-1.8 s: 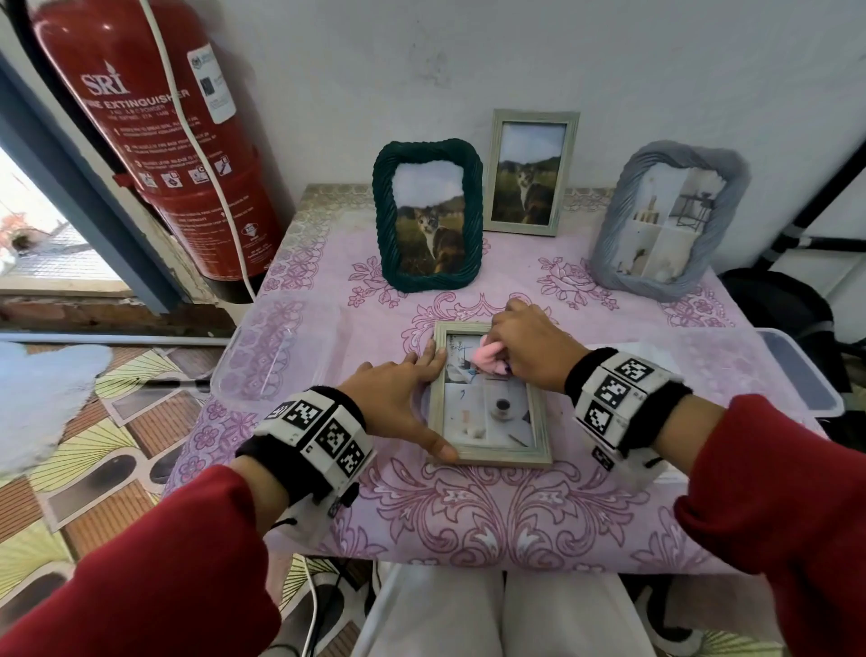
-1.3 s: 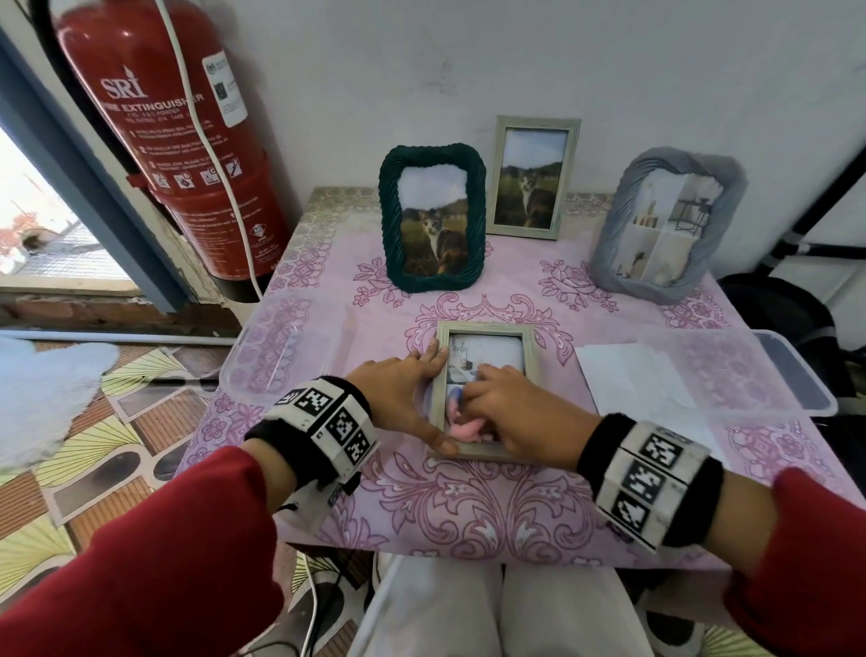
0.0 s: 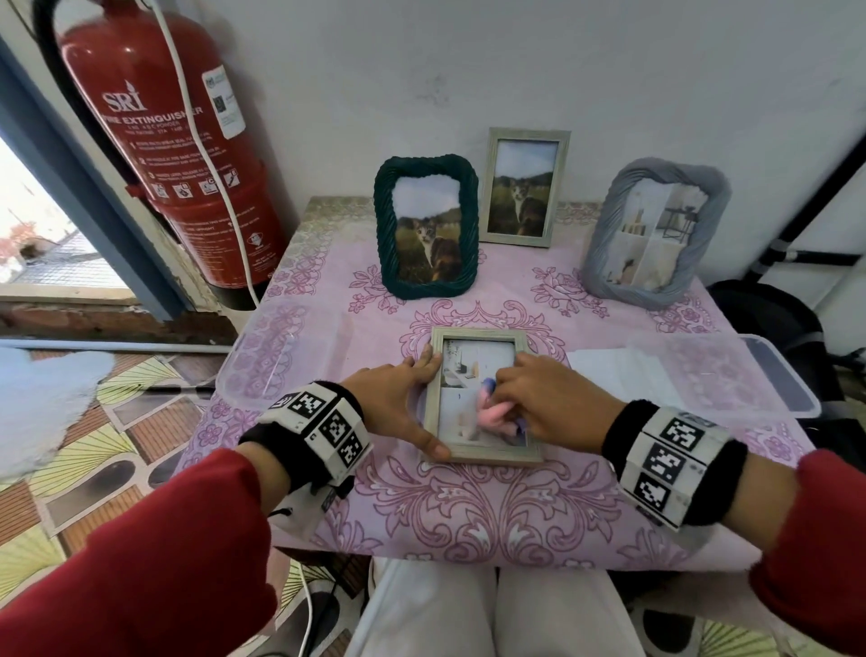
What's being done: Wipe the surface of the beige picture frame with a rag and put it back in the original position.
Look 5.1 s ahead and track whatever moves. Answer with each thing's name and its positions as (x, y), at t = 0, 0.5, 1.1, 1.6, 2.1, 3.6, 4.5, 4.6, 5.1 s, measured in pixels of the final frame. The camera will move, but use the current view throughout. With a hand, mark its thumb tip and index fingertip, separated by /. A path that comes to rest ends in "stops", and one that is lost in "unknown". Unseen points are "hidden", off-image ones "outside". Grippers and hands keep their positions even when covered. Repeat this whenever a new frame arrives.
pink and blue rag: (495, 412) (460, 383) (491, 400) (454, 389) (496, 418) (468, 393) (484, 365) (479, 366) (479, 418)
right hand: (521, 411)/(513, 424) (481, 377)/(481, 383) (511, 400)/(498, 409) (467, 388)/(473, 395) (521, 408)/(518, 422) (489, 401)/(472, 397) (508, 367)/(497, 375) (501, 369)/(484, 375) (494, 425)/(469, 423)

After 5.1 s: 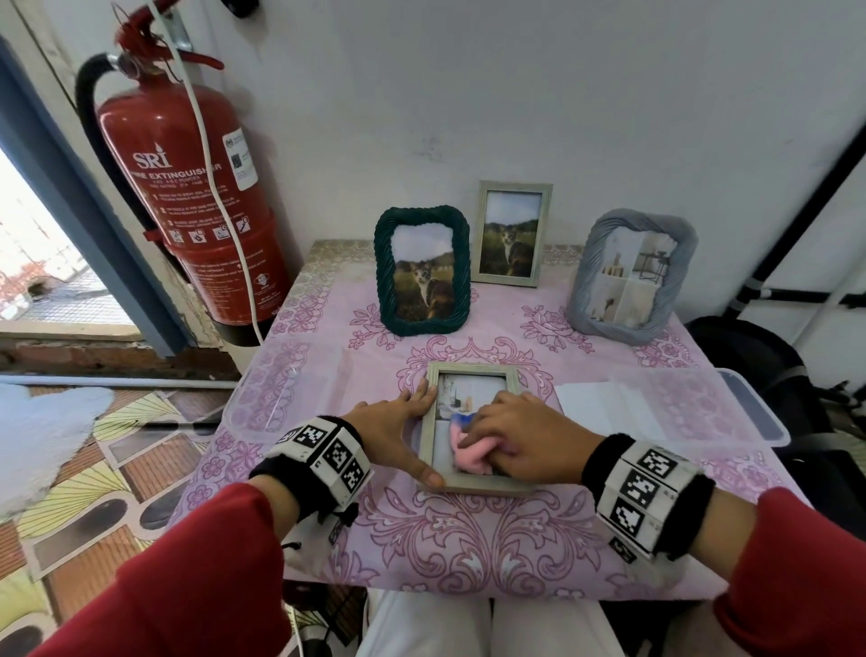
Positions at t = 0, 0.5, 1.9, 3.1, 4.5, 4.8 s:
pink and blue rag: (472, 448) (490, 432) (485, 419) (290, 380) (307, 402) (289, 385)
left hand: (440, 482)/(438, 383) (440, 483)/(435, 393) (466, 413)/(447, 356) (274, 392)/(303, 347) (313, 373)/(322, 346) (374, 375)/(381, 350)
right hand: (486, 455)/(463, 453) (493, 419)/(532, 425) (503, 418)/(514, 383) (496, 428)/(510, 392) (494, 428)/(499, 394) (496, 425)/(503, 397)

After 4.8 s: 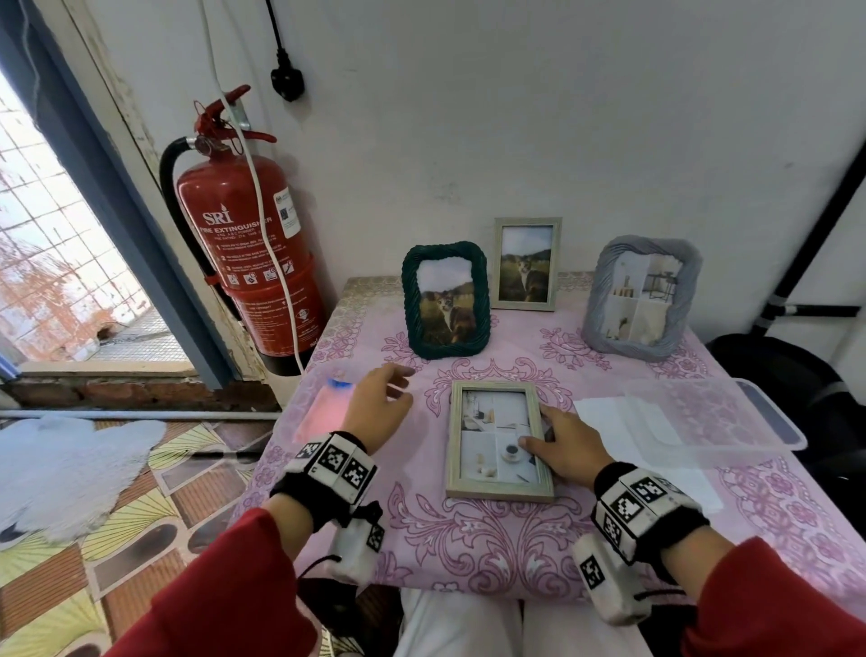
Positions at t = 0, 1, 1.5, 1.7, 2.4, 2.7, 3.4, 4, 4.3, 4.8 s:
beige picture frame with collage photo: (497, 439) (460, 371) (353, 261) (339, 240) (367, 263) (370, 271) stops
left hand: (404, 392)/(410, 369) (411, 321)/(412, 301) (309, 220)/(310, 199) (298, 203)/(297, 183) (335, 241)/(334, 228) (340, 252)/(338, 238) (336, 237)/(327, 223) (359, 175)/(371, 166) (427, 222)/(445, 217) (556, 379)/(570, 370)
right hand: (518, 438)/(524, 412) (495, 365)/(503, 318) (396, 215)/(385, 179) (374, 190)/(362, 175) (398, 216)/(380, 213) (403, 228)/(387, 221) (385, 206)/(381, 197) (422, 168)/(419, 168) (504, 224)/(497, 227) (649, 360)/(645, 355)

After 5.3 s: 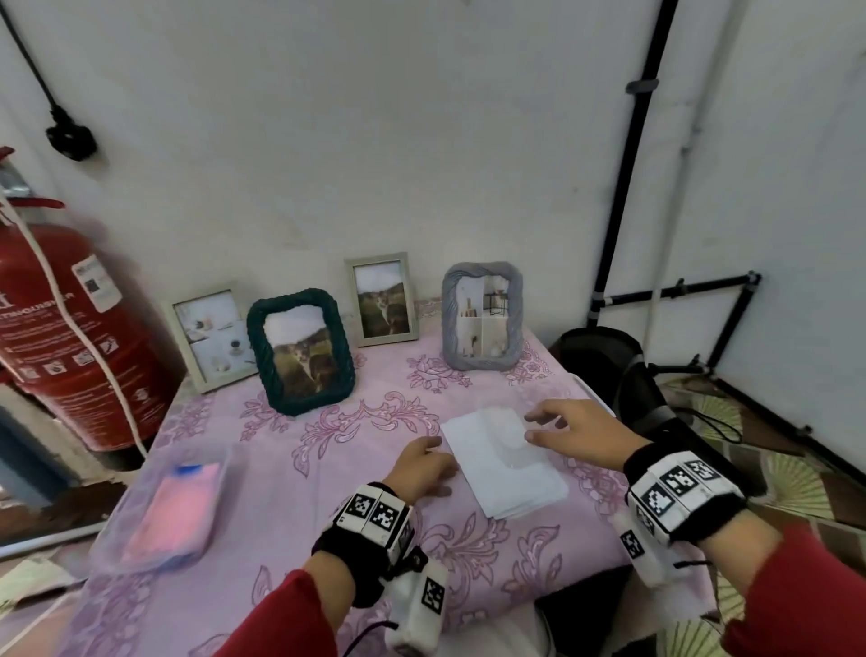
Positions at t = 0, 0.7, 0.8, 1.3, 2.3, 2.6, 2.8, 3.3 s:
stack of white paper sheets: (502, 462) (506, 464) (508, 465) (507, 464) (429, 400) (466, 349) (499, 346) (534, 391)
left hand: (452, 466)/(438, 441) (473, 465)/(472, 452) (476, 465)/(475, 454) (483, 460)/(477, 436) (403, 401)/(395, 365) (440, 354)/(425, 312) (476, 354)/(463, 309) (516, 409)/(518, 372)
right hand: (526, 433)/(526, 421) (528, 433)/(525, 424) (528, 434)/(525, 425) (527, 435)/(527, 428) (529, 416)/(531, 420) (511, 341)/(509, 328) (535, 338)/(535, 321) (571, 387)/(568, 367)

